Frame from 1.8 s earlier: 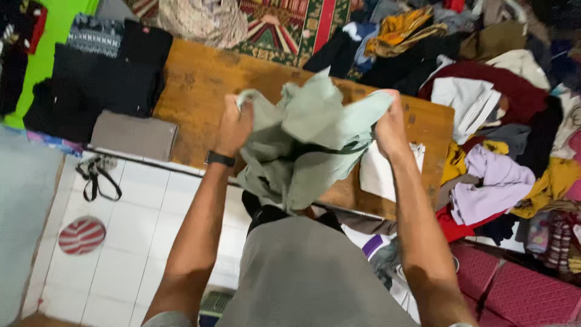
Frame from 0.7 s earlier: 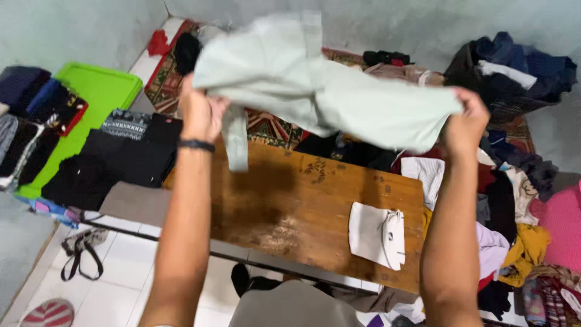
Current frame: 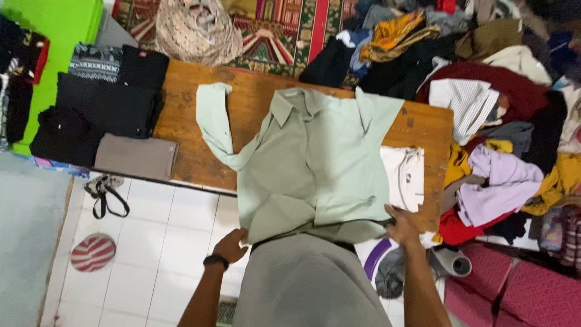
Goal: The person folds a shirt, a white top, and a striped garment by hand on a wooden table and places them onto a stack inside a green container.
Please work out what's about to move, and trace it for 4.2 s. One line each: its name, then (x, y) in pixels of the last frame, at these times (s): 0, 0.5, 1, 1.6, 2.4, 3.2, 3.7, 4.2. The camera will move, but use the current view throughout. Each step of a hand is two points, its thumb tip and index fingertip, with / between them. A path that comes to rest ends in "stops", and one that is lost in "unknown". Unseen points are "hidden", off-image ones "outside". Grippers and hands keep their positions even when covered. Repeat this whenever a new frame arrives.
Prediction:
pale green collared shirt: (313, 168) (317, 156) (310, 151) (315, 142) (320, 147) (314, 146) (325, 144) (327, 133)
left hand: (247, 247)/(247, 231) (257, 158)/(250, 147) (258, 125)/(251, 121) (270, 118)/(268, 106) (291, 96)/(284, 93) (295, 98)/(282, 94) (271, 107)/(270, 107) (252, 98)/(249, 91)
right hand: (388, 222)/(385, 199) (346, 173)/(356, 153) (349, 143)/(354, 131) (334, 93)/(333, 93) (324, 100)/(330, 97) (310, 108)/(325, 82) (347, 96)/(349, 99) (365, 78)/(378, 73)

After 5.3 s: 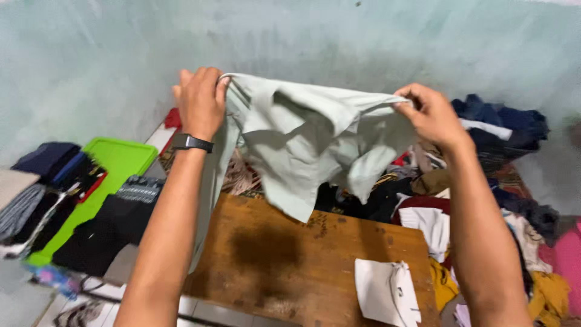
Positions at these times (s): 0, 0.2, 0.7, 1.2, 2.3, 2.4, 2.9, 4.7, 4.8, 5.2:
pale green collared shirt: (304, 145) (314, 140) (336, 129) (299, 193) (286, 211) (277, 210) (276, 217) (339, 238) (339, 240) (350, 221)
white top with dark trim: (387, 292) (387, 292) (387, 292) (387, 292) (378, 222) (377, 210) (409, 196) stops
left hand: (226, 81)/(219, 81) (246, 64)/(237, 66) (289, 46)/(283, 47) (259, 141)/(258, 141) (270, 257)/(270, 235) (275, 258)/(273, 238) (282, 263)/(276, 251) (250, 248)/(244, 243) (257, 249)/(255, 255) (292, 232)/(298, 234)
right hand: (395, 104)/(396, 102) (401, 101)/(406, 107) (410, 119)/(417, 117) (256, 243)/(252, 228) (376, 254)/(388, 254) (378, 245)/(388, 239) (353, 255)/(367, 255) (366, 299)/(384, 278) (361, 291)/(374, 277) (302, 253)/(304, 247)

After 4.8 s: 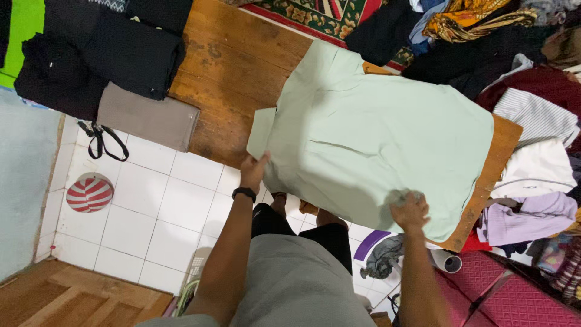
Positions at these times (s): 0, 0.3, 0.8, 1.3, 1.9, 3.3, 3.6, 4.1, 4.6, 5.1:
pale green collared shirt: (374, 145) (410, 155) (402, 153) (516, 127) outside outside (383, 70) (337, 52) (327, 58) (353, 72)
left hand: (263, 150)/(261, 155) (318, 165)/(325, 161) (349, 107)/(359, 98) outside unknown
right hand: (384, 202)/(403, 187) (327, 181)/(330, 169) (444, 187)/(444, 169) outside outside outside outside (387, 117)/(403, 110) (420, 132)/(424, 138) (373, 154)/(379, 158)

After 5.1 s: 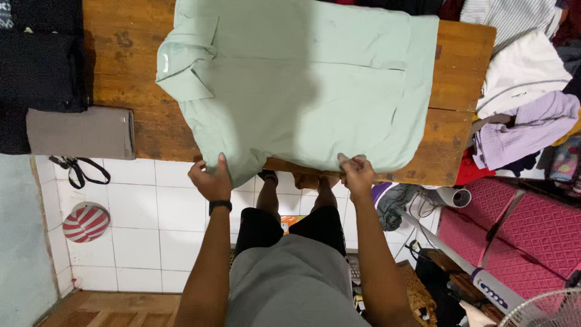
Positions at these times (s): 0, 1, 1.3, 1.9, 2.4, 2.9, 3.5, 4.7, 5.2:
pale green collared shirt: (304, 86) (318, 104) (329, 104) (314, 98) (310, 89) (316, 89) (317, 85) (313, 85) (318, 99)
left hand: (221, 158)/(205, 164) (197, 147)/(189, 140) (199, 96)/(183, 87) (188, 89)/(191, 85) (213, 85)/(193, 76) (207, 98)/(205, 92) (184, 74)/(185, 65) (188, 103)/(193, 105) (171, 92)/(166, 94)
right hand: (345, 161)/(352, 163) (358, 193)/(370, 198) (366, 195)/(378, 200) (208, 132)/(219, 119) (204, 129)/(207, 125) (206, 130)/(212, 97) (276, 108)/(285, 87) (273, 107)/(283, 84) (266, 109)/(277, 86)

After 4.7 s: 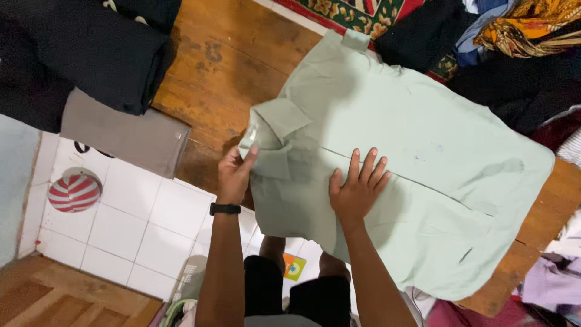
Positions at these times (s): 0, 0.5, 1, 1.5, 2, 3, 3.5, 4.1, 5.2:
pale green collared shirt: (395, 173) (389, 178) (364, 163) (370, 165) (372, 163) (392, 174) (380, 174) (393, 197) (361, 175)
left hand: (253, 151)/(256, 150) (233, 126)/(226, 126) (285, 156)/(274, 128) (280, 158)/(271, 131) (281, 157)/(272, 130) (304, 132)/(300, 112) (328, 108)/(322, 76) (333, 121)/(327, 90) (305, 189)/(300, 160)
right hand: (339, 172)/(357, 153) (332, 175)/(351, 155) (438, 217)/(465, 212) (483, 202)/(484, 207) (483, 221)/(487, 216) (429, 162)/(430, 148) (467, 137)/(498, 130) (423, 174)/(447, 152) (397, 236)/(418, 223)

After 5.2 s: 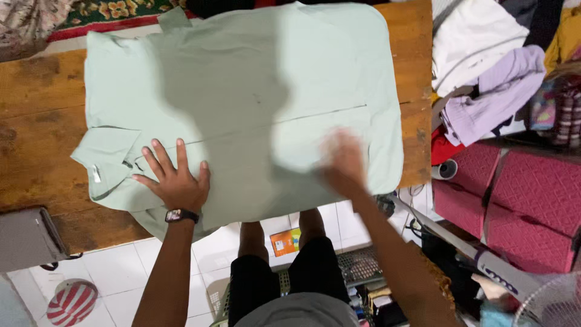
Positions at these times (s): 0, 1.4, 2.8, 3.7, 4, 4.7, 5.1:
pale green collared shirt: (245, 123) (288, 125) (247, 95) (278, 100) (294, 100) (286, 91) (298, 95)
left hand: (202, 163)/(177, 139) (193, 200)/(200, 202) (141, 156)/(138, 159) (222, 159)/(207, 145) (252, 153)/(227, 133) (249, 150)/(220, 131) (253, 157)/(227, 136)
right hand: (316, 160)/(325, 139) (395, 146)/(391, 141) (353, 125)/(382, 106) (298, 144)/(305, 118) (341, 135)/(354, 112) (410, 108)/(431, 93) (252, 63)/(254, 57)

